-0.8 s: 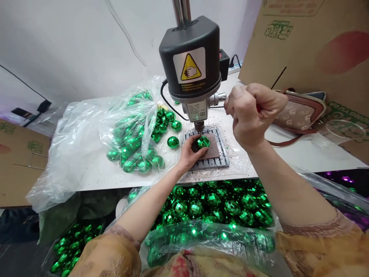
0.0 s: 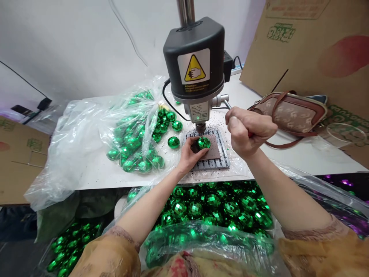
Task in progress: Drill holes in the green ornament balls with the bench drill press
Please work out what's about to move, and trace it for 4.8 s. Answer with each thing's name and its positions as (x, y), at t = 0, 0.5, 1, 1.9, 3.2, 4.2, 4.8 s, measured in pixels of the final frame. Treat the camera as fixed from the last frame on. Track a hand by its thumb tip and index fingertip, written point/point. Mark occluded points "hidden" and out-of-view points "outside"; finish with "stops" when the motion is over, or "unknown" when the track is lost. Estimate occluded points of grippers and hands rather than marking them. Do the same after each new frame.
drill press feed lever: (228, 106) (232, 94) (230, 93) (234, 91) (230, 100) hidden (233, 93)
green faceted ornament ball: (204, 143) (214, 179) hidden hidden hidden hidden hidden
green faceted ornament ball: (174, 142) (174, 142) (174, 144) (201, 138) (203, 142) (204, 143) hidden
left hand: (209, 147)/(200, 138) (220, 186)/(215, 172) (182, 149)/(186, 143) (202, 139)/(198, 130) (208, 149)/(201, 137) (209, 148)/(200, 137) (249, 228)/(251, 207)
right hand: (231, 117)/(243, 135) (234, 41)/(248, 76) (232, 50)/(246, 82) (232, 37)/(245, 88) (238, 89)/(247, 119) unknown

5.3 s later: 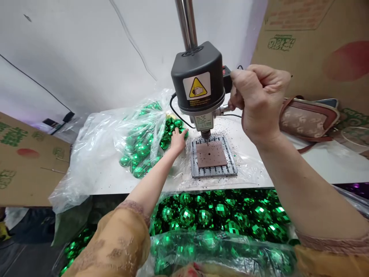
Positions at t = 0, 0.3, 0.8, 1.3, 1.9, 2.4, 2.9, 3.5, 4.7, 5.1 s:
green faceted ornament ball: (184, 135) (180, 132) (200, 149) (203, 148) (209, 148) (209, 149) (209, 149) (209, 150) hidden hidden
left hand: (181, 138)/(185, 129) (184, 134)/(182, 128) (205, 152)/(197, 143) (203, 147)/(200, 141) (212, 154)/(207, 143) (213, 154)/(207, 143) (213, 154)/(207, 143) (212, 153)/(206, 144) (191, 138)/(188, 132) (192, 138)/(186, 133)
right hand: (231, 71)/(241, 101) (232, 72)/(241, 102) (229, 64)/(242, 101) (228, 66)/(244, 102) (231, 68)/(245, 101) (237, 99)/(249, 125) (235, 117)/(250, 135) (232, 91)/(247, 118) (224, 54)/(241, 91) (225, 61)/(242, 91)

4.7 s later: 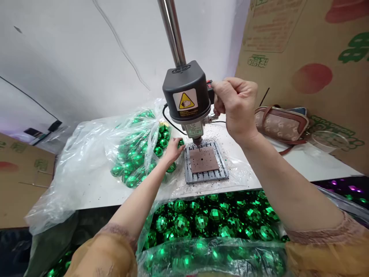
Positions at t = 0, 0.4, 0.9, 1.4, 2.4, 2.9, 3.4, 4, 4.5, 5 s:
drill press feed lever: (217, 112) (218, 112) (219, 112) (219, 112) (216, 120) (215, 121) (216, 119) stops
green faceted ornament ball: (180, 144) (185, 146) (195, 155) (200, 155) (202, 155) (201, 155) (201, 155) hidden hidden hidden
green faceted ornament ball: (171, 167) (171, 167) (171, 167) (171, 167) (171, 167) (171, 167) (171, 167) (171, 167) (169, 167) (189, 152)
left hand: (185, 145)/(182, 139) (186, 145)/(180, 141) (196, 157)/(193, 148) (202, 159)/(197, 148) (208, 160)/(200, 149) (208, 160)/(200, 151) (208, 160)/(199, 151) (259, 246)/(260, 222) (174, 165)/(173, 162) (187, 148)/(186, 145)
right hand: (208, 76)/(224, 104) (209, 80)/(225, 105) (207, 74)/(224, 103) (208, 77)/(222, 105) (220, 114)/(235, 134) (221, 123)/(234, 140) unknown

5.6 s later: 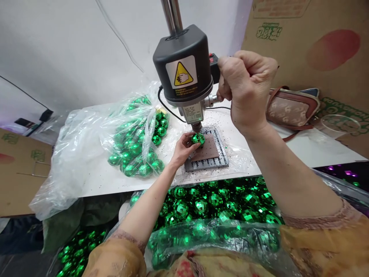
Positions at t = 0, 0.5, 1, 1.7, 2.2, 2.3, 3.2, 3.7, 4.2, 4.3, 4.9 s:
drill press feed lever: (220, 95) (219, 95) (219, 100) (218, 103) (220, 96) (221, 97) (215, 97) (216, 94) (218, 94) stops
green faceted ornament ball: (198, 139) (202, 143) (201, 143) (201, 143) (197, 148) (214, 167) hidden hidden hidden hidden hidden
green faceted ornament ball: hidden hidden hidden hidden hidden hidden (159, 122) (180, 138) (192, 142) (193, 140) (201, 144)
left hand: (201, 143)/(195, 134) (206, 149)/(199, 137) (207, 150)/(199, 138) (206, 150)/(199, 138) (208, 155)/(198, 145) (220, 174)/(213, 162) (165, 134)/(165, 129) (176, 134)/(177, 131) (193, 142)/(195, 137) (195, 142)/(194, 134) (204, 149)/(198, 137)
right hand: (217, 41)/(231, 90) (215, 45)/(232, 89) (224, 87)/(238, 114) (224, 109)/(237, 129) (220, 59)/(232, 92) (220, 54)/(234, 86) (214, 61)/(226, 96) (212, 54)/(228, 96) (217, 51)/(232, 93) stops

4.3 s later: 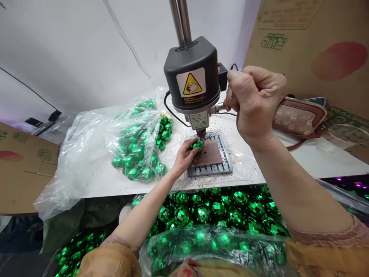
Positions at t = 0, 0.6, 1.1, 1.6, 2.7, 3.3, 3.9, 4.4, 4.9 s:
green faceted ornament ball: (197, 145) (205, 149) (205, 149) (205, 148) (211, 170) hidden hidden hidden hidden
green faceted ornament ball: hidden hidden hidden hidden hidden (165, 131) (196, 143) (203, 147) (205, 148)
left hand: (199, 147)/(198, 139) (208, 155)/(202, 143) (210, 153)/(202, 144) (210, 153)/(202, 144) (218, 174)/(207, 164) (176, 137)/(174, 135) (197, 146)/(192, 137) (207, 154)/(202, 141) (211, 153)/(202, 143)
right hand: (227, 65)/(240, 103) (228, 63)/(241, 104) (230, 68)/(241, 107) (233, 102)/(244, 128) (227, 65)/(241, 96) (219, 68)/(235, 103) (224, 66)/(238, 103) (225, 67)/(240, 103) (230, 79)/(242, 114)

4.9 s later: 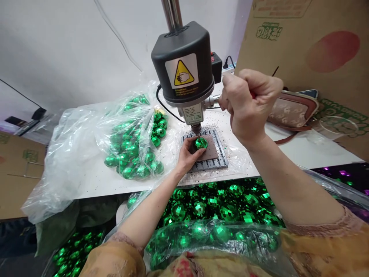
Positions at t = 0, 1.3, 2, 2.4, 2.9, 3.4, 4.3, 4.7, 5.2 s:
drill press feed lever: (223, 100) (222, 95) (223, 94) (220, 95) (221, 93) (221, 91) (222, 96) (221, 103) (220, 107)
green faceted ornament ball: (201, 143) (199, 144) (239, 192) hidden hidden hidden hidden hidden hidden
green faceted ornament ball: hidden hidden hidden (158, 129) (186, 147) (193, 145) (200, 144) stops
left hand: (206, 148)/(198, 139) (207, 148)/(195, 141) (232, 189)/(239, 184) (166, 134)/(164, 127) (194, 149)/(187, 137) (197, 148)/(193, 138) (206, 148)/(198, 138) stops
right hand: (224, 66)/(237, 106) (220, 62)/(230, 94) (218, 51)/(228, 78) (216, 56)/(227, 81) (217, 53)/(228, 82) (219, 51)/(233, 81) (222, 60)/(233, 96) (229, 95)/(242, 120) (223, 117)/(236, 134)

